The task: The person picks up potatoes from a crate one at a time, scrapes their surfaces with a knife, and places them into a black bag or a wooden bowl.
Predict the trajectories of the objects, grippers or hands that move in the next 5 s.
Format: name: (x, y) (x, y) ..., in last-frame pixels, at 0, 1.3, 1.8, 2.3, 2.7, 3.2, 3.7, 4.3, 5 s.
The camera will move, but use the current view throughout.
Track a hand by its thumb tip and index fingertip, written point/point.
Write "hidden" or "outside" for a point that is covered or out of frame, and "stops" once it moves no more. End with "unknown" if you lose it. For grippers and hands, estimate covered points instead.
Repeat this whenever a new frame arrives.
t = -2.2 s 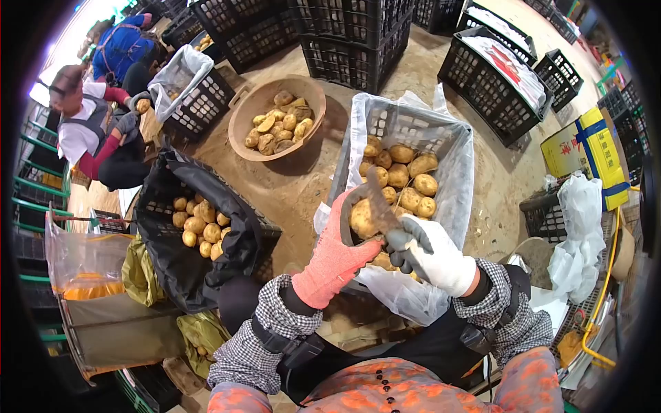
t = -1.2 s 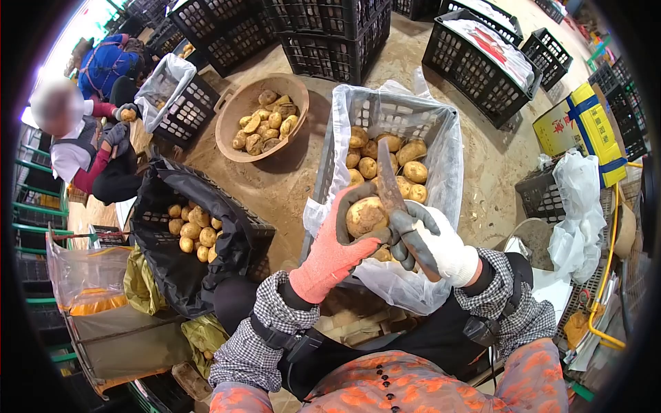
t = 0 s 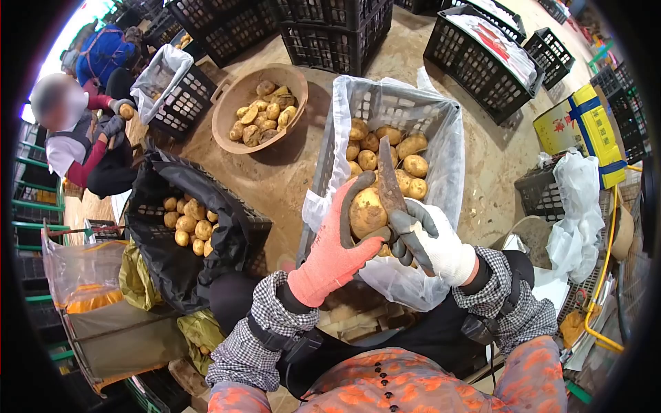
knife with wooden handle: (399, 212) (364, 236) (387, 208) (503, 193) (560, 187) (547, 168) (414, 207) (391, 195) (425, 187)
small yellow potato: (368, 214) (345, 246) (317, 238) (190, 234) hidden hidden hidden hidden hidden
large oval yellow potato: hidden hidden (388, 228) (388, 228) (388, 228) (390, 227) (378, 198) (360, 187) (385, 202)
left hand: (378, 237)/(362, 178) (325, 215)/(355, 212) (302, 218)/(322, 215) (202, 225)/(197, 217) (394, 233)/(387, 221) (396, 232)/(375, 216) (387, 227)/(380, 177) (368, 215)/(343, 160) (374, 209)/(371, 167)
right hand: (395, 217)/(389, 228) (371, 252)/(370, 243) (385, 217)/(380, 231) (514, 178)/(485, 201) (573, 167)/(553, 186) (558, 155)/(541, 179) (421, 215)/(406, 223) (387, 194)/(382, 210) (425, 163)/(411, 182)

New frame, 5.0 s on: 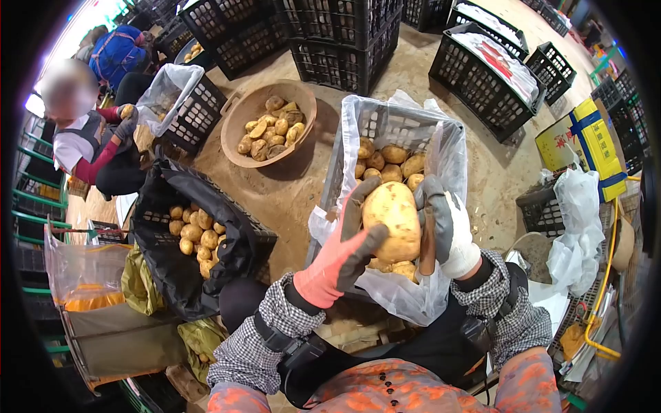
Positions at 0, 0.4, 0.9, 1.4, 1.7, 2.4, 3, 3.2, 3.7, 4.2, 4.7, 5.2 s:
knife with wooden handle: (429, 206) (420, 198) (396, 215) (433, 201) (401, 212) (404, 207) (401, 214) (403, 211) (381, 213) (411, 204) (388, 212) (369, 219)
large oval yellow potato: (391, 221) (372, 210) (367, 216) (384, 214) (367, 220) (376, 212) (368, 210) (367, 220) (353, 217) (364, 217) (339, 210) (327, 210)
left hand: (381, 227)/(378, 187) (356, 211)/(350, 177) (374, 241)/(362, 192) (369, 231)/(359, 182) (380, 251)/(359, 189) (369, 242)/(358, 188) (369, 239)/(358, 183) (373, 242)/(357, 184) (371, 247)/(343, 180) (351, 222)/(357, 176) (368, 242)/(320, 175) (360, 239)/(313, 174)
right hand: (429, 184)/(415, 202) (408, 191)/(402, 185) (395, 213)/(388, 233) (428, 192)/(419, 216) (397, 207)/(393, 227) (405, 199)/(395, 221) (405, 219)/(396, 240) (402, 207)/(395, 234) (379, 223)/(381, 232) (405, 205)/(397, 228) (386, 213)/(383, 228) (372, 226)/(376, 239)

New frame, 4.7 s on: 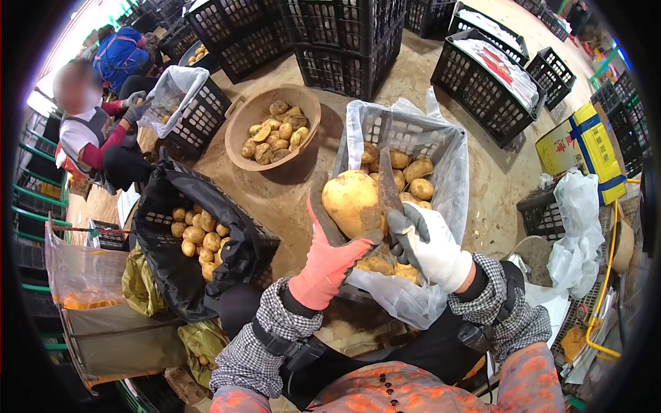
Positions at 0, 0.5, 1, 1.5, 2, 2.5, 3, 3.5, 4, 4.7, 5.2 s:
knife with wooden handle: (395, 214) (376, 220) (433, 203) (515, 203) (514, 183) (505, 184) (435, 202) (415, 203) (427, 215) (412, 225) (401, 229)
large oval yellow potato: (353, 206) (343, 206) (310, 233) (330, 214) hidden hidden hidden hidden hidden hidden hidden
large muddy potato: hidden hidden (380, 266) (380, 266) (385, 259) (389, 253) (375, 213) (372, 210) (385, 226) (377, 237) (375, 235)
left hand: (375, 242)/(328, 177) (367, 239)/(321, 176) (298, 222)/(310, 204) (375, 237)/(378, 220) (379, 267)/(379, 256) (388, 264)/(389, 233) (371, 248)/(367, 188) (382, 245)/(357, 179) (387, 218)/(381, 193) (380, 237)/(382, 204) (382, 226)/(369, 205)
right hand: (392, 214)/(389, 229) (379, 226)/(382, 239) (425, 193)/(417, 209) (516, 197)/(489, 217) (519, 190)/(496, 200) (508, 171)/(487, 178) (429, 198)/(417, 212) (414, 194)/(409, 220) (425, 202)/(419, 227) (409, 220)/(404, 243) (397, 237)/(398, 249)

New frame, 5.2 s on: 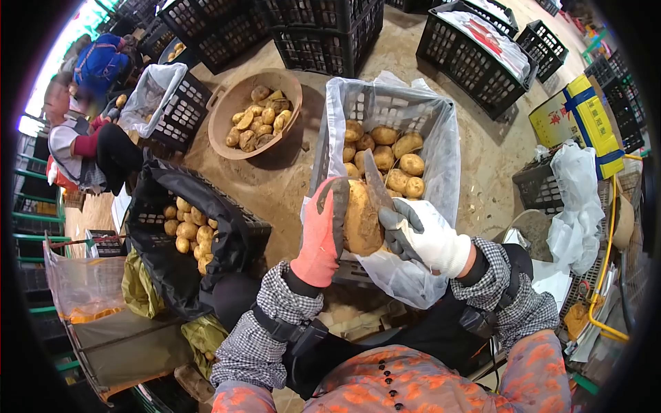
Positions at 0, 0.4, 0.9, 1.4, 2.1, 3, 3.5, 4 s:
knife with wooden handle: (385, 210) (390, 201) (379, 208) (377, 208) (391, 196) (402, 190) (408, 176) (377, 221)
large muddy potato: (360, 217) (358, 210) (352, 203) (355, 202) (340, 193) (365, 193) (366, 187) (354, 201)
left hand: (365, 207)/(351, 186) (347, 182)/(352, 176) (342, 183)/(346, 171) (369, 234)/(345, 168) (316, 183)/(330, 166) (360, 224)/(354, 167) (349, 210)/(338, 164) (358, 239)/(332, 173)
right hand: (380, 219)/(384, 232) (384, 202)/(384, 217) (376, 220)/(385, 230) (381, 226)/(388, 219) (385, 194)/(384, 214) (398, 178)/(390, 202) (404, 169)/(400, 200) (381, 238)/(388, 226)

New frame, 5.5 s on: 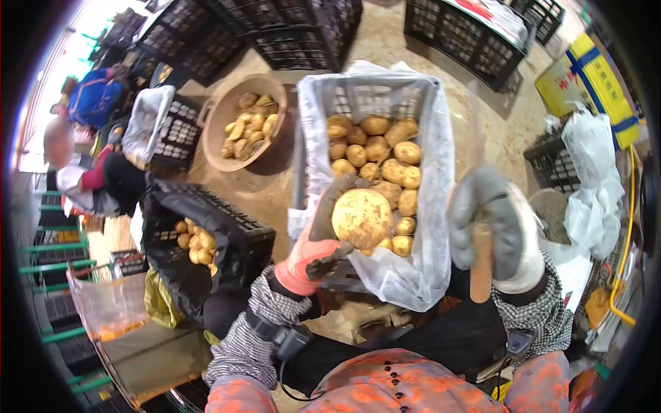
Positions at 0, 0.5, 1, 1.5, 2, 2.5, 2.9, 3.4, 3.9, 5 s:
knife with wooden handle: (479, 196) (346, 260) (350, 248) (388, 228) (386, 225) (385, 226) (364, 247) (460, 230) (466, 238) (565, 215)
round yellow potato: (362, 218) (320, 254) (332, 238) (355, 237) (350, 239) (346, 232) (341, 236) (184, 208) (198, 144) (252, 103)
gray crate with white liner: (372, 184) (372, 184) (372, 184) (372, 184) (372, 184) (372, 184) (372, 184) (372, 184) (364, 186) (360, 159)
left hand: (350, 250)/(353, 180) (318, 295)/(301, 230) (347, 267)/(316, 215) (363, 273)/(339, 207) (361, 274)/(333, 211) (359, 268)/(326, 214) (348, 268)/(317, 214) (274, 258)/(277, 236) (291, 273)/(296, 242) (254, 111)/(242, 88)
right hand: (483, 165)/(464, 219) (338, 272)/(355, 278) (352, 260)/(366, 265) (372, 235)/(377, 232) (370, 237)/(382, 237) (379, 223)/(382, 242) (366, 264)/(371, 242) (471, 200)/(450, 230) (485, 190)/(461, 223) (584, 192)/(582, 167)

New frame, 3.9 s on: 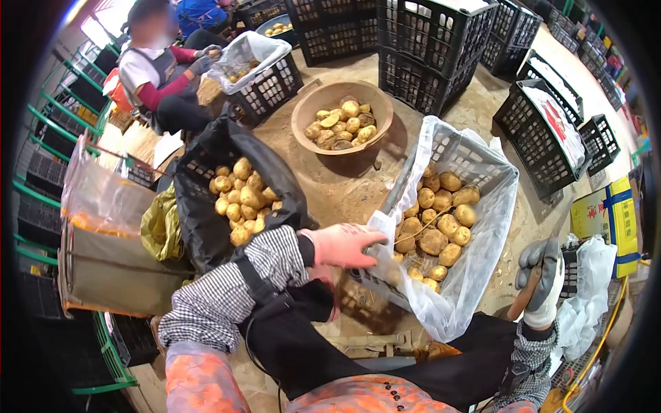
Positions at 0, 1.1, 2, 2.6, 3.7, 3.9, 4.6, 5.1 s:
knife with wooden handle: (537, 268) (574, 289) (483, 295) (451, 265) (535, 259) (520, 228) (504, 226) (480, 186)
round yellow potato: (350, 108) (364, 106) (254, 199) (254, 199) (254, 199) (254, 199) hidden hidden
gray crate with white liner: (439, 223) (440, 201) (434, 227) (414, 196) (418, 202) (411, 209) stops
left hand: (372, 264)/(384, 239) (369, 114)/(370, 90) (350, 285)/(359, 277) (333, 226)/(342, 213) (342, 213)/(363, 192) (361, 207)/(374, 206) (324, 185)/(336, 173) (409, 189)/(417, 171)
right hand: (557, 240)/(535, 260) (590, 275)/(592, 262) (469, 296)/(490, 291) (436, 266)/(438, 268) (541, 238)/(533, 231) (523, 210)/(516, 203) (509, 207)/(500, 205) (487, 172)/(472, 173)

